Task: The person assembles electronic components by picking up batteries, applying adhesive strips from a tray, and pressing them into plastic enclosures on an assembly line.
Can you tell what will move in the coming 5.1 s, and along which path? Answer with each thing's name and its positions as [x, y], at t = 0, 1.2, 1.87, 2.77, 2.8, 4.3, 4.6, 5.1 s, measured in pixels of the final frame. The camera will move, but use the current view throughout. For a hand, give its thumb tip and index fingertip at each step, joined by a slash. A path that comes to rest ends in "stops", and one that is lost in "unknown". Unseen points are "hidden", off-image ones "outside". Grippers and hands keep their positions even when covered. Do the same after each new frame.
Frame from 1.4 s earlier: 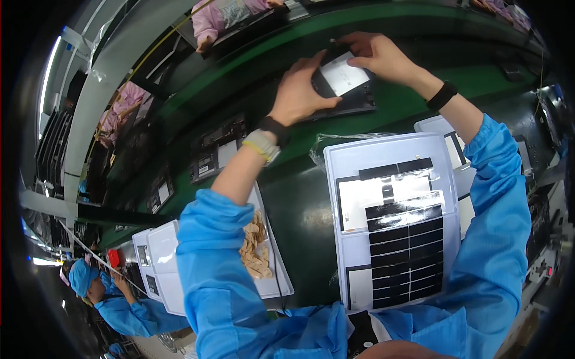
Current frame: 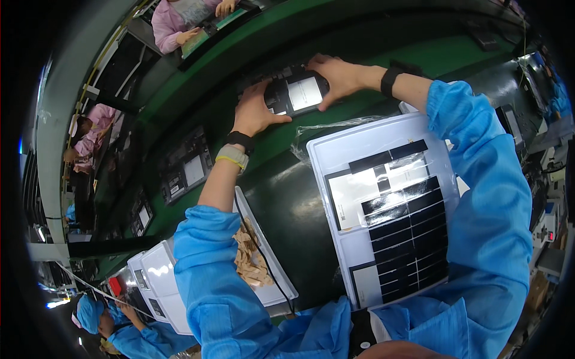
clear sheet of black adhesive strips: [404, 224] [404, 224] [404, 224] [388, 213] [391, 214] [359, 356] [401, 281] [404, 268]
left hand: [286, 117]/[269, 77] [290, 110]/[275, 84] [284, 106]/[271, 84] [336, 165]/[336, 127] [349, 168]/[349, 129] [367, 326]/[345, 315] [408, 288]/[394, 270] [393, 241]/[388, 229]
right hand: [322, 97]/[310, 67] [419, 182]/[409, 151] [406, 194]/[408, 171] [403, 153]/[408, 138] [406, 154]/[411, 139] unknown

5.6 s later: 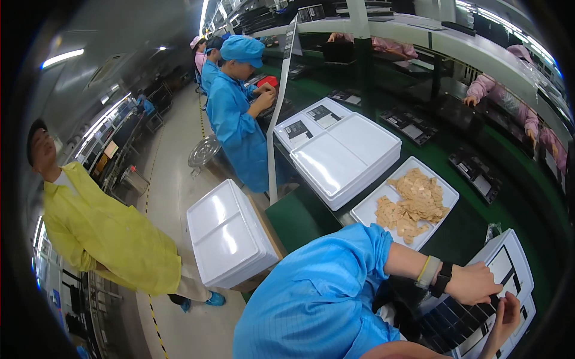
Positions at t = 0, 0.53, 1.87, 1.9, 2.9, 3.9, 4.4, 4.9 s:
clear sheet of black adhesive strips: [456, 321] [459, 321] [453, 322] [451, 327] [442, 299] [459, 331] [443, 317] [442, 314]
white plastic battery tray: [485, 296] [485, 296] [485, 296] [485, 296] [485, 296] [514, 326] [504, 337] [498, 333]
black adhesive strip: hidden [505, 280] [489, 301] [489, 304] [536, 301] hidden hidden hidden
left hand: [483, 301]/[488, 289] [487, 293]/[491, 281] [476, 297]/[479, 283] [477, 297]/[479, 285] [484, 273]/[480, 272] [507, 308]/[498, 303] [484, 316]/[481, 307] [484, 315]/[481, 306]
right hand: [503, 301]/[508, 292] [503, 294]/[511, 283] [496, 309]/[506, 298] [496, 311]/[505, 300] [520, 322]/[533, 310] unknown

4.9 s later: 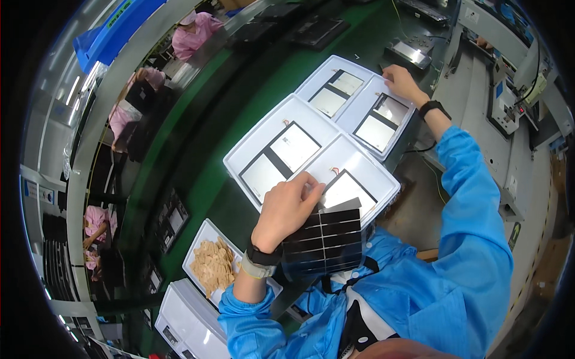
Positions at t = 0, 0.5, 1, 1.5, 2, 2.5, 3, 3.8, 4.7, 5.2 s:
clear sheet of black adhesive strips: [323, 241] [295, 228] [291, 218] [289, 212] [291, 215] [294, 220] [297, 222] [303, 217] [325, 239] [333, 240]
black adhesive strip: [382, 70] [314, 94] [293, 136] [291, 136] [289, 138] [287, 135] stops
black adhesive strip: hidden hidden hidden hidden hidden hidden hidden hidden [338, 202] [353, 217]
left hand: [321, 186]/[311, 189] [283, 162]/[277, 154] [276, 166]/[277, 153] [278, 169]/[278, 142] [278, 169]/[279, 143] [280, 168]/[278, 143] [277, 161]/[276, 150] [268, 157]/[270, 150] [299, 220]/[281, 206] [336, 237]/[314, 221]
right hand: [385, 80]/[385, 76] [328, 78]/[325, 67] [297, 119]/[292, 111] [299, 121]/[294, 111] [298, 123]/[293, 110] [303, 116]/[291, 105] [314, 145]/[298, 131] outside [339, 202]/[327, 174] [342, 220]/[326, 188]

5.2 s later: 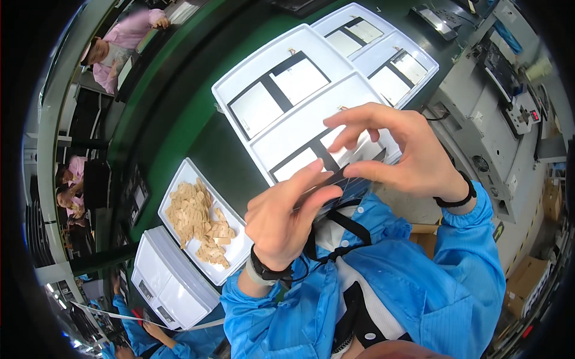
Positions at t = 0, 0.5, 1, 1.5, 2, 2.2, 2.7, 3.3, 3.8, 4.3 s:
clear sheet of black adhesive strips: [337, 188] [364, 237] [326, 221] [328, 219] [328, 222] [327, 223] [322, 229] [298, 222] [316, 200] [310, 185]
white plastic battery tray: [301, 109] [301, 109] [301, 109] [301, 109] [301, 109] [301, 109] [301, 109] [303, 116] [370, 39] [371, 56]
black adhesive strip: [287, 64] [287, 64] [287, 64] [287, 64] [287, 64] [287, 64] [287, 64] [287, 64] outside [353, 25]
black adhesive strip: [359, 165] [361, 125] [350, 131] [345, 133] [349, 127] [348, 128] [342, 127] [342, 127] [404, 43] [398, 59]
left hand: [340, 186]/[316, 159] [351, 230]/[343, 212] [316, 170]/[322, 148] [318, 173]/[329, 137] [321, 172]/[326, 137] [318, 171]/[325, 139] [306, 174]/[311, 155] [263, 163]/[253, 181] [294, 132]/[284, 140] [281, 145]/[272, 125]
right hand: [350, 165]/[336, 120] [384, 109]/[369, 73] [354, 109]/[340, 71] [352, 113]/[340, 71] [372, 107]/[344, 77] [359, 154]/[333, 128] [363, 145]/[344, 108] [374, 85]/[366, 64] [418, 17]/[408, 7] [401, 36]/[401, 32]

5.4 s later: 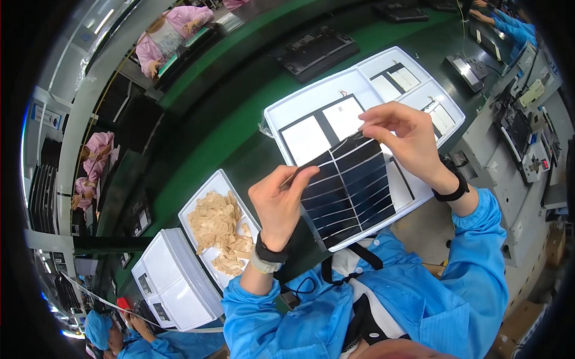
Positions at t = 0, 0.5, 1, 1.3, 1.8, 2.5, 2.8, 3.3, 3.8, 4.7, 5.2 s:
clear sheet of black adhesive strips: [346, 190] [353, 191] [350, 178] [343, 186] [334, 181] [334, 180] [335, 181] [337, 184] stops
black adhesive strip: [352, 144] [355, 140] [341, 123] [344, 105] [338, 101] stops
left hand: [311, 164]/[302, 171] [346, 151]/[336, 143] [350, 137]/[324, 124] [349, 138]/[323, 127] [347, 145]/[328, 122] [341, 145]/[330, 110] [342, 143]/[330, 110] [341, 139]/[327, 112] stops
right hand: [367, 130]/[362, 112] [369, 135]/[366, 109] [363, 120]/[353, 105] [373, 109]/[368, 97] [352, 94]/[349, 85] [348, 100]/[348, 87] [349, 99]/[348, 82] [361, 86]/[356, 71] [354, 93]/[358, 90] [352, 94]/[354, 85] [359, 99]/[352, 83]

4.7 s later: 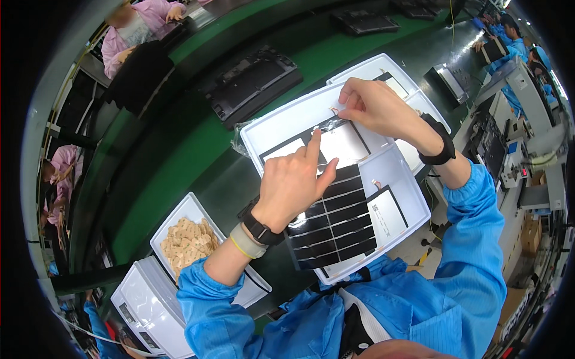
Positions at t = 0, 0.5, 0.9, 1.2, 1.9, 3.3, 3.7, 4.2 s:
clear sheet of black adhesive strips: [331, 217] [330, 217] [340, 222] [359, 215] [409, 323] [370, 277] [369, 277] [347, 265]
white plastic battery tray: [336, 178] [336, 178] [336, 178] [336, 178] [336, 178] [336, 178] [336, 178] [344, 166]
black adhesive strip: [331, 124] [333, 123] [333, 123] [333, 123] [333, 123] [333, 123] [333, 123] [333, 113]
black adhesive strip: hidden hidden hidden hidden [397, 188] [373, 200] [372, 196] [377, 193]
left hand: [331, 160]/[317, 131] [333, 160]/[314, 129] [331, 158]/[321, 125] [320, 195]/[308, 157] [394, 315]/[399, 301] [352, 243]/[362, 204] [341, 248]/[345, 207] [311, 247]/[280, 211]
right hand: [345, 110]/[346, 100] [352, 115]/[346, 97] [354, 174]/[340, 140] [375, 182]/[369, 163] [419, 178]/[413, 152] [387, 188]/[387, 165] [406, 188]/[397, 163] [413, 149]/[410, 127]

